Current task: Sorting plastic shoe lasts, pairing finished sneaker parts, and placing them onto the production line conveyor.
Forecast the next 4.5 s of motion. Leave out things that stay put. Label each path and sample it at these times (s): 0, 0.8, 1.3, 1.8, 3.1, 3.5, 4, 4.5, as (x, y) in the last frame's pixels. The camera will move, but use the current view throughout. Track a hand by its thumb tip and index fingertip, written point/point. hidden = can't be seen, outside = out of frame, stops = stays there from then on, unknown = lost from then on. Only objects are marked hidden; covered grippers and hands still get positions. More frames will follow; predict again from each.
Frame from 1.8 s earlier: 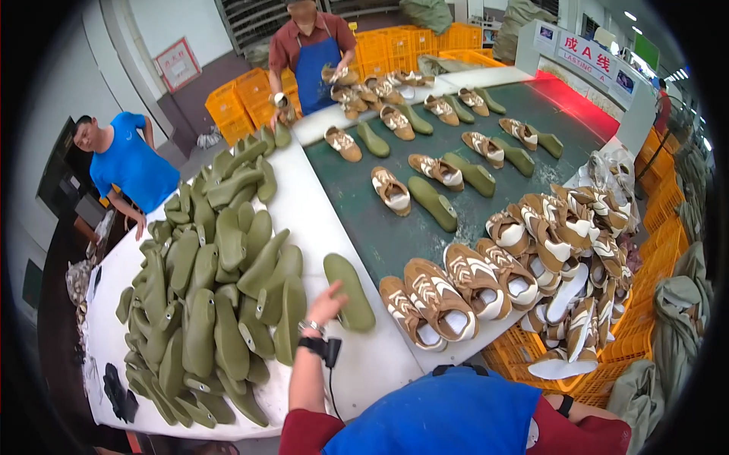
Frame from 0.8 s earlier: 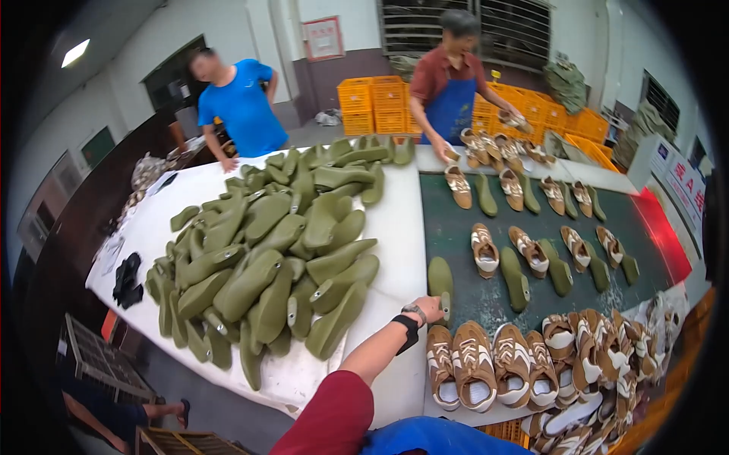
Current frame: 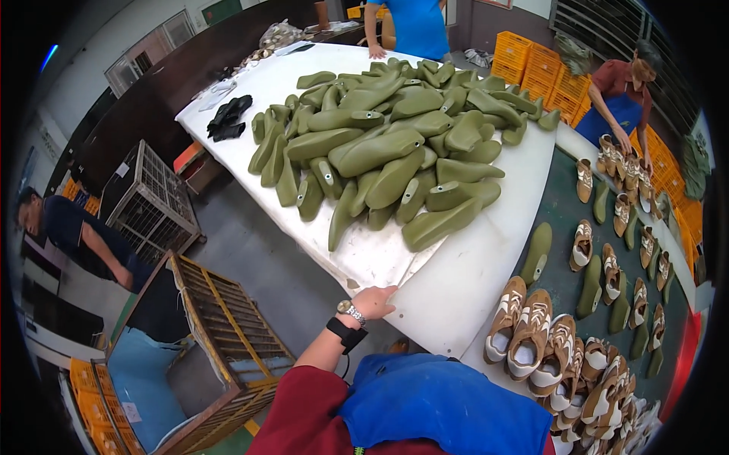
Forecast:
brown and white sneaker upper: hidden hidden hidden hidden (297, 294) (304, 319) (302, 328) (290, 322)
left hand: (393, 311)/(395, 290) (396, 350)/(406, 326) (410, 319)/(431, 300) (459, 303)/(482, 298) (315, 308)/(288, 286) (308, 320)/(287, 306) (294, 329)/(289, 328) (285, 319)/(279, 313)
right hand: (498, 375)/(498, 376) (491, 429)/(492, 429) (484, 350)/(485, 353) unknown

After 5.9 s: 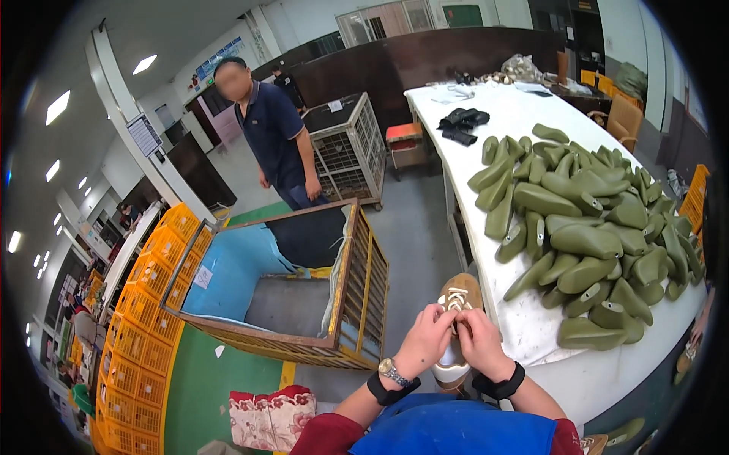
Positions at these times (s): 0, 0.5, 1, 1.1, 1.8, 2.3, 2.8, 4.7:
brown and white sneaker upper: (456, 330) (467, 323) (469, 319) (472, 323) (466, 335) (464, 336) (447, 370) (441, 334)
left hand: (450, 328)/(455, 313) (459, 317)/(465, 313) (466, 329)/(468, 325) (471, 328)/(469, 319) (463, 328)/(468, 322) (454, 340)/(462, 322) (181, 361)/(199, 374) (444, 321)/(441, 307)
right hand: (462, 327)/(459, 319) (475, 325)/(479, 303) (487, 321)/(490, 303) (481, 327)/(483, 308) (476, 336)/(477, 320) (475, 336)/(472, 325) (459, 365)/(452, 361) (444, 335)/(452, 325)

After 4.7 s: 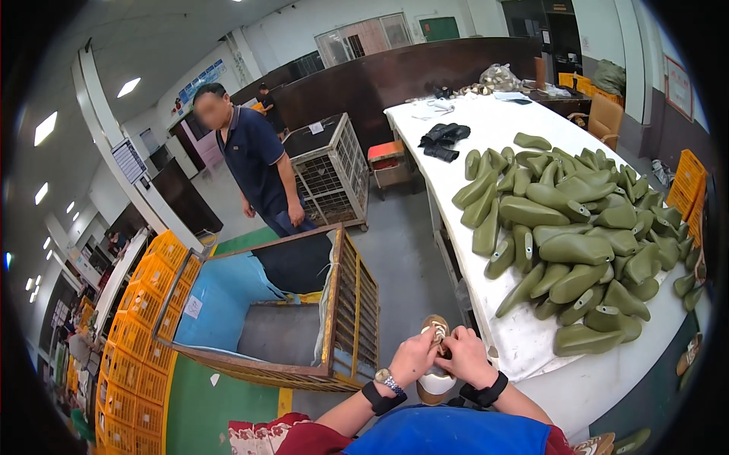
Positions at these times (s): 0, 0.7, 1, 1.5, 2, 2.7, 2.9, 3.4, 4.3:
brown and white sneaker upper: (435, 357) (429, 361) (437, 357) (430, 369) (435, 356) (481, 328) (478, 313) (547, 391) hidden
left hand: (437, 344)/(433, 331) (427, 349)/(425, 337) (437, 345)/(436, 334) (267, 371)/(268, 373) (256, 359)/(258, 358) (472, 330)/(483, 304) (465, 311)/(474, 291) (510, 165)/(508, 152) (577, 348)/(595, 324)
right hand: (438, 358)/(445, 347) (433, 352)/(436, 349) (441, 349)/(443, 345) (433, 355)/(435, 350) (438, 340)/(440, 336) (481, 324)/(484, 318) (470, 329)/(477, 320) (545, 409)/(556, 403) unknown

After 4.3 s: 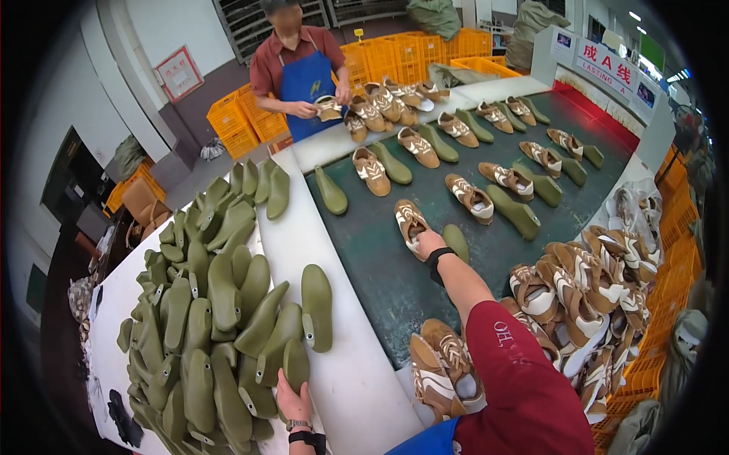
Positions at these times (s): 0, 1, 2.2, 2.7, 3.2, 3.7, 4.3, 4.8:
brown and white sneaker upper: (412, 226) (431, 223) stops
green plastic shoe last: (295, 370) (330, 408) (355, 270) (401, 272) (414, 266) stops
brown and white sneaker upper: (433, 381) (433, 381) (433, 381) (433, 381) (433, 381) (421, 389) (525, 454) (541, 454)
left hand: (305, 387)/(279, 370) (337, 403)/(323, 395) (323, 445)/(319, 437) (345, 417)/(339, 407) (363, 428)/(358, 414) (404, 376)/(396, 357) (527, 432)/(541, 416) (516, 438)/(522, 432)
right hand: (417, 242)/(415, 239) (367, 328)/(353, 317) (362, 271)/(376, 258) (374, 282)/(374, 272) (414, 343)/(407, 336) outside/(486, 452) (532, 443)/(543, 435) (529, 444)/(534, 442)

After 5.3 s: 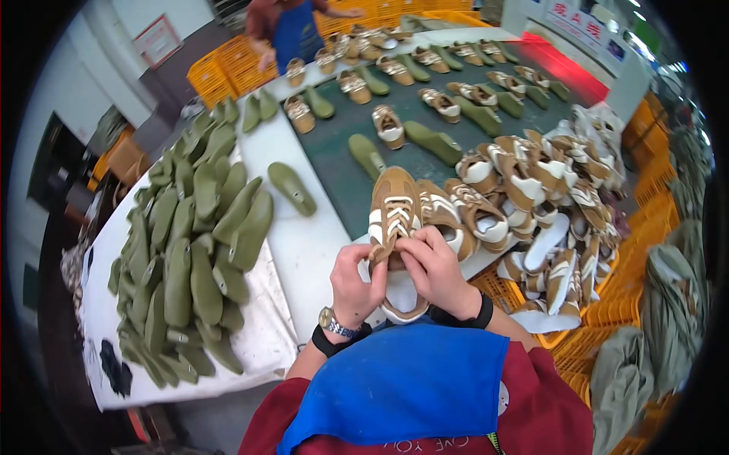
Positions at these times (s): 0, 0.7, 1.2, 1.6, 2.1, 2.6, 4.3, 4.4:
brown and white sneaker upper: (396, 239) (366, 238) (349, 256) (324, 173) (332, 148) (351, 144) stops
green plastic shoe last: (292, 188) (292, 188) (292, 188) (292, 188) (292, 188) (295, 194) (336, 249) (336, 249)
green plastic shoe last: (251, 229) (251, 229) (251, 229) (251, 229) (251, 229) (263, 236) (310, 264) (310, 264)
left hand: (383, 258)/(369, 249) (363, 251)/(358, 237) (349, 271)/(346, 274) (306, 240)/(288, 222) (251, 278)/(240, 265) (273, 259)/(253, 248) (275, 291)/(275, 277) (274, 292)/(274, 278)
right hand: (406, 257)/(401, 245) (369, 242)/(364, 231) (365, 257)/(356, 243) (355, 182)/(356, 173) (341, 166)/(345, 163) (306, 212)/(313, 199) (299, 311)/(278, 290) (297, 312)/(279, 293)

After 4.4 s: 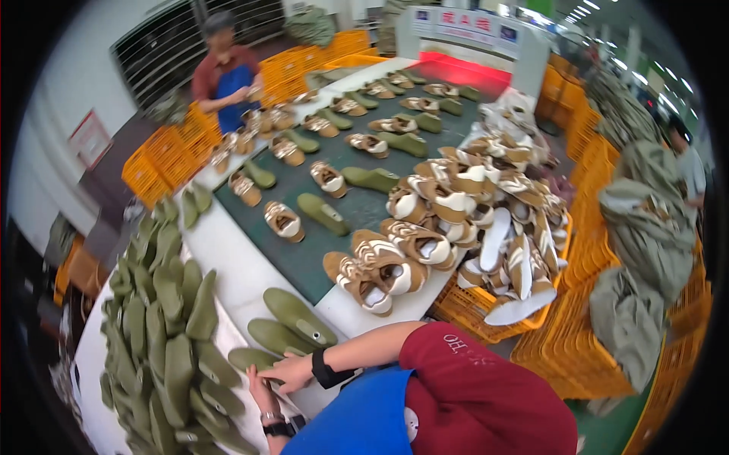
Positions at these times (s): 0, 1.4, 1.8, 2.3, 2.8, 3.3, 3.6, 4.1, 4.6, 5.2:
green plastic shoe last: (300, 317) (300, 317) (300, 317) (300, 317) (300, 317) (300, 317) (300, 317) (300, 317) (294, 309) (270, 230)
left hand: (258, 372)/(253, 360) (299, 340)/(286, 336) (304, 340)/(289, 337) (303, 340)/(289, 337) (299, 340)/(288, 336) (299, 340)/(287, 336) (296, 342)/(286, 338) (294, 342)/(285, 338) (296, 346)/(286, 340) (299, 348)/(288, 341)
right hand: (284, 384)/(261, 372) (639, 269)/(632, 261) (627, 244)/(621, 239) (591, 219)/(587, 215) (406, 289)/(399, 276) (337, 374)/(331, 369) (328, 366)/(329, 364) (351, 331)/(343, 313) (314, 344)/(300, 322) (287, 254)/(279, 232)

